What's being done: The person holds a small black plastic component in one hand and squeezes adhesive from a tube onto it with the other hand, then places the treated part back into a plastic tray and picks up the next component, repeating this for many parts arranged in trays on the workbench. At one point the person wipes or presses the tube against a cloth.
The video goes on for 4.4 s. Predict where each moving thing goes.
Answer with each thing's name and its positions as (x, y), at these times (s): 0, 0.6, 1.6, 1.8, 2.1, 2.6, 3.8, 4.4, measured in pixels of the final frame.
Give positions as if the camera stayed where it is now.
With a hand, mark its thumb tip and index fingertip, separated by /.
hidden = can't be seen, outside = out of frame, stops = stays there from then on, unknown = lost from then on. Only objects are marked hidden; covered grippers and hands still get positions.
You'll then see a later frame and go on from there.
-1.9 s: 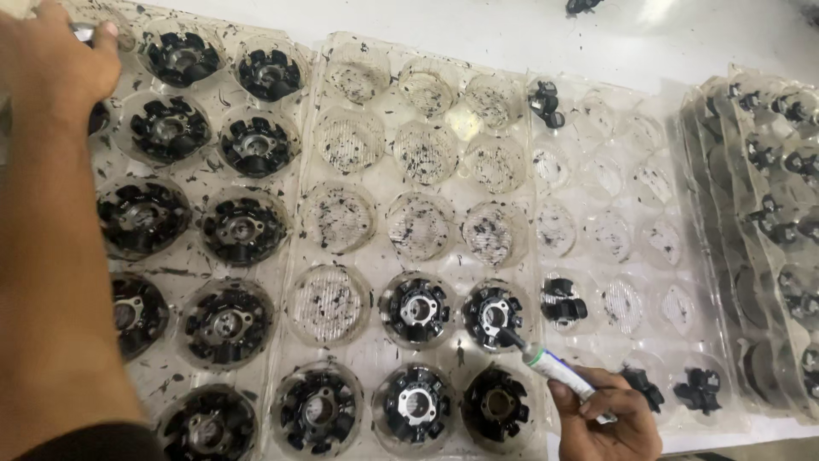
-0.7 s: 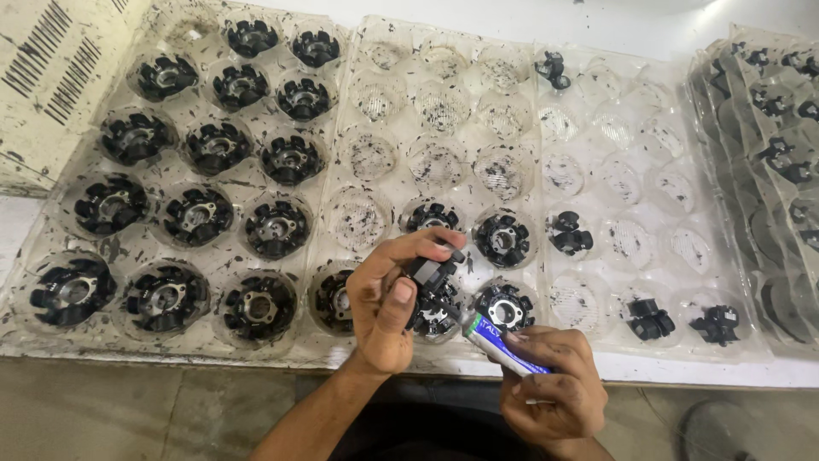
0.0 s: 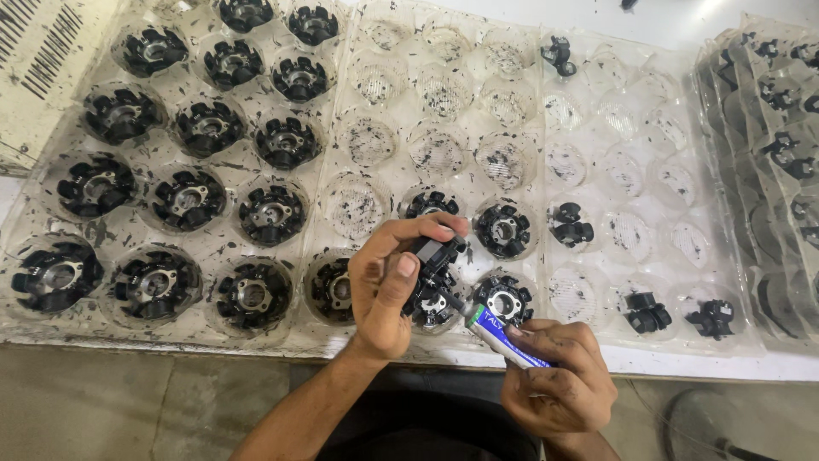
white and blue adhesive tube: (504, 339) (508, 333) (522, 321) (536, 324) (564, 349) (582, 309) (494, 127) (418, 61)
round black stator with metal hub: (430, 265) (422, 267) (369, 216) (272, 115) hidden hidden outside hidden
clear plastic tray with five stators: (435, 169) (435, 169) (435, 169) (435, 169) (435, 169) (435, 169) (434, 164) (333, 111)
left hand: (410, 261)/(441, 236) (373, 252)/(413, 226) (324, 194)/(365, 187) (233, 82)/(263, 84) unknown
right hand: (513, 345)/(535, 374) (512, 336)/(537, 371) (514, 321)/(555, 350) (527, 329)/(564, 351) (561, 354)/(568, 345) (577, 330)/(579, 289) (513, 127)/(501, 119) (447, 60)/(436, 48)

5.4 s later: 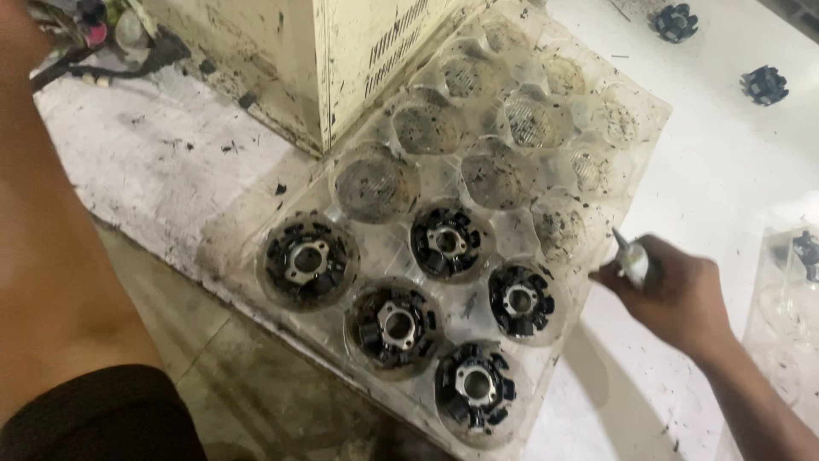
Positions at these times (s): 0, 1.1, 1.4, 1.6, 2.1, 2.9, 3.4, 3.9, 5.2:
white and blue adhesive tube: (632, 261) (289, 191) (292, 218) (284, 231) (292, 232) (311, 243) (324, 259) (323, 262) (311, 256)
colorful patterned cloth: (100, 36) (199, 182) (221, 202) (223, 221) (209, 318) (202, 373) (261, 328) (266, 325) (212, 324)
left hand: (75, 13)/outside (199, 189)/(194, 153) (234, 196)/(223, 171) (219, 196)/(218, 191) (193, 215)/(179, 221) (176, 214)/(164, 224) (227, 204)/(225, 218) (240, 205)/(234, 210) (213, 186)/(210, 190)
right hand: (600, 276)/(622, 269) (278, 214)/(284, 169) (282, 241)/(285, 197) (262, 264)/(279, 208) (338, 237)/(334, 203) (375, 265)/(345, 235) (351, 299)/(353, 299) (343, 304)/(341, 298) (352, 303)/(341, 296)

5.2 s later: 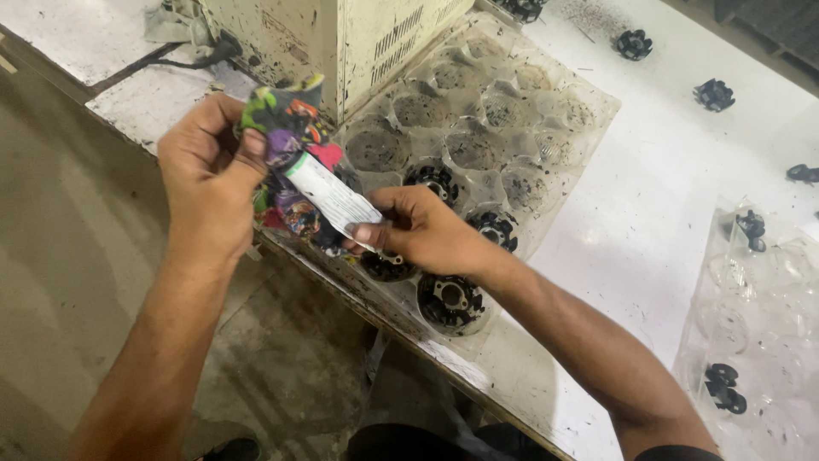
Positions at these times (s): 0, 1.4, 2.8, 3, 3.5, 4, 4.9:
white and blue adhesive tube: (330, 195) (348, 205) (365, 229) (366, 214) (381, 214) (384, 217) (409, 216)
colorful patterned cloth: (287, 156) (317, 161) (346, 166) (337, 157) (370, 164) (354, 162) (377, 176)
left hand: (270, 130)/(268, 132) (298, 131)/(290, 131) (323, 147)/(333, 133) (317, 123)/(318, 143) (346, 137)/(342, 145) (334, 130)/(340, 138) (353, 157)/(341, 164)
right hand: (359, 231)/(351, 230) (391, 255)/(364, 246) (409, 307)/(394, 303) (402, 275)/(399, 273) (409, 253)/(413, 268) (411, 280)/(411, 270) (448, 244)/(449, 237)

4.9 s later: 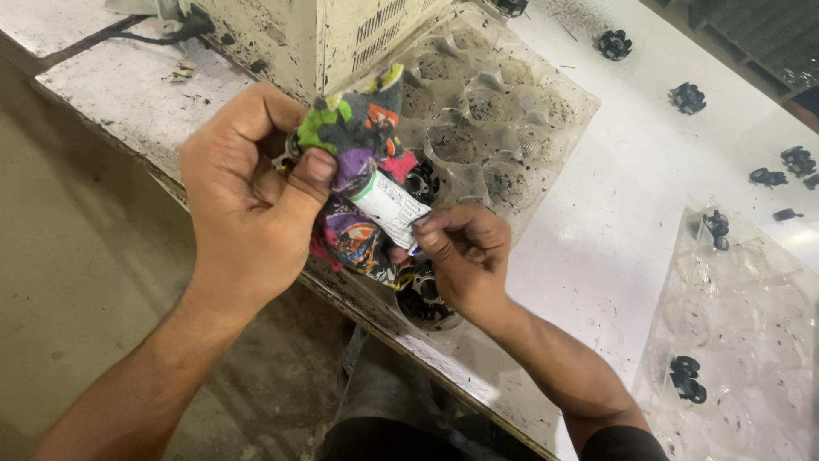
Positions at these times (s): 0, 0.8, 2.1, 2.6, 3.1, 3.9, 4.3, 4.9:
white and blue adhesive tube: (389, 207) (374, 232) (467, 206) (640, 338) outside (770, 447) (778, 438) (773, 444)
colorful patterned cloth: (356, 164) (338, 174) (313, 172) hidden hidden hidden hidden hidden
small black plastic component: hidden hidden hidden hidden hidden (697, 304) (732, 349) (725, 359)
left hand: (331, 143)/(318, 151) (317, 143)/(322, 158) (301, 147)/(295, 130) unknown
right hand: (428, 237)/(430, 230) (390, 322)/(388, 277) (487, 222)/(477, 201) (667, 360)/(649, 332) outside outside (766, 453)/outside (760, 457)/outside

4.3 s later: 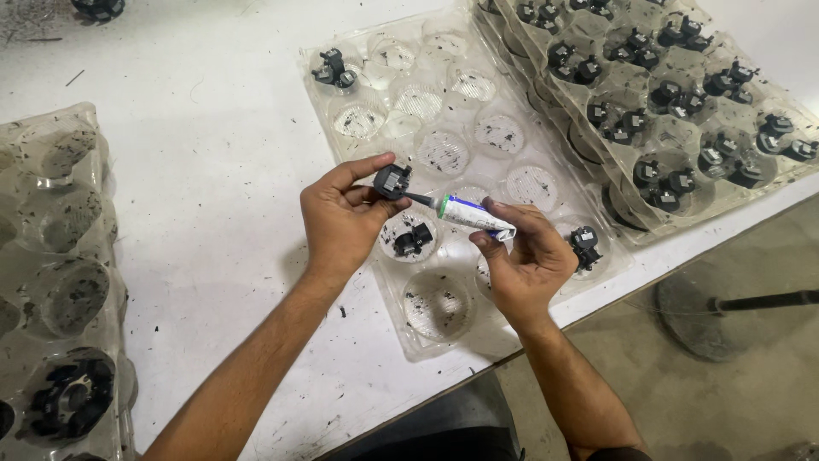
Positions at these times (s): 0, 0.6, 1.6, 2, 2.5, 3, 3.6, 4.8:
white and blue adhesive tube: (468, 215) (469, 224) (473, 238) (489, 237) (486, 237) (482, 237) (516, 228) (491, 266)
small black plastic component: (390, 182) (395, 196) (401, 207) (417, 216) (424, 220) (420, 222) (391, 215) (399, 219)
small black plastic component: (406, 245) (406, 245) (406, 245) (406, 245) (406, 245) (406, 245) (406, 245) (366, 255)
left hand: (402, 198)/(392, 159) (404, 212)/(394, 174) (412, 224)/(403, 186) (422, 230)/(421, 199) (419, 232)/(427, 208) (413, 230)/(426, 210) (385, 229)/(387, 207) (359, 243)/(382, 232)
right hand: (475, 234)/(497, 208) (475, 241)/(496, 220) (484, 247)/(500, 239) (492, 246)/(516, 238) (494, 249)/(511, 240) (491, 248)/(510, 238) (522, 240)/(547, 227) (498, 281)/(517, 261)

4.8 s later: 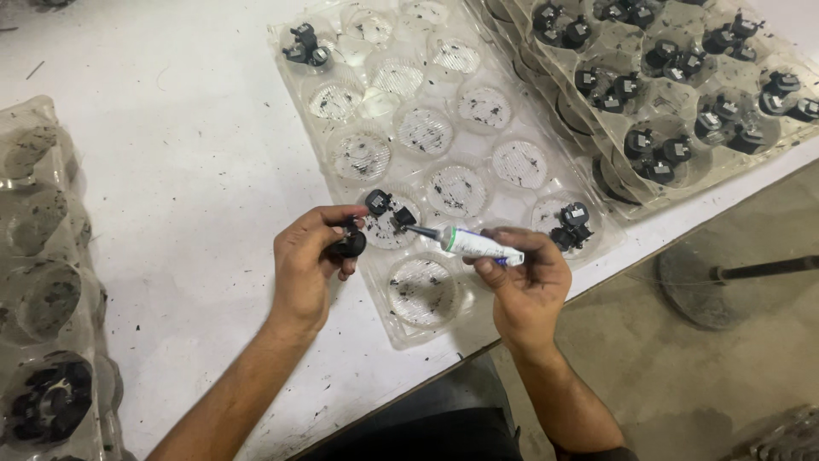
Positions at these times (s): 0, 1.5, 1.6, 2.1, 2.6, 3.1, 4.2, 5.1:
white and blue adhesive tube: (477, 247) (465, 274) (463, 275) (482, 267) (469, 268) (472, 270) (515, 237) (509, 242)
small black plastic component: (347, 242) (388, 241) (388, 241) (399, 245) (404, 251) (403, 254) hidden hidden
left hand: (339, 229)/(363, 217) (397, 261)/(395, 218) (397, 262)/(394, 216) (407, 262)/(403, 221) (403, 266)/(409, 233) (400, 265)/(408, 234) (407, 228)/(397, 209) (406, 239)/(397, 202)
right hand: (484, 263)/(503, 241) (465, 283)/(491, 287) (465, 284)/(490, 288) (481, 274)/(509, 278) (474, 272)/(495, 280) (482, 276)/(505, 278) (523, 250)/(551, 244) (512, 259)/(540, 248)

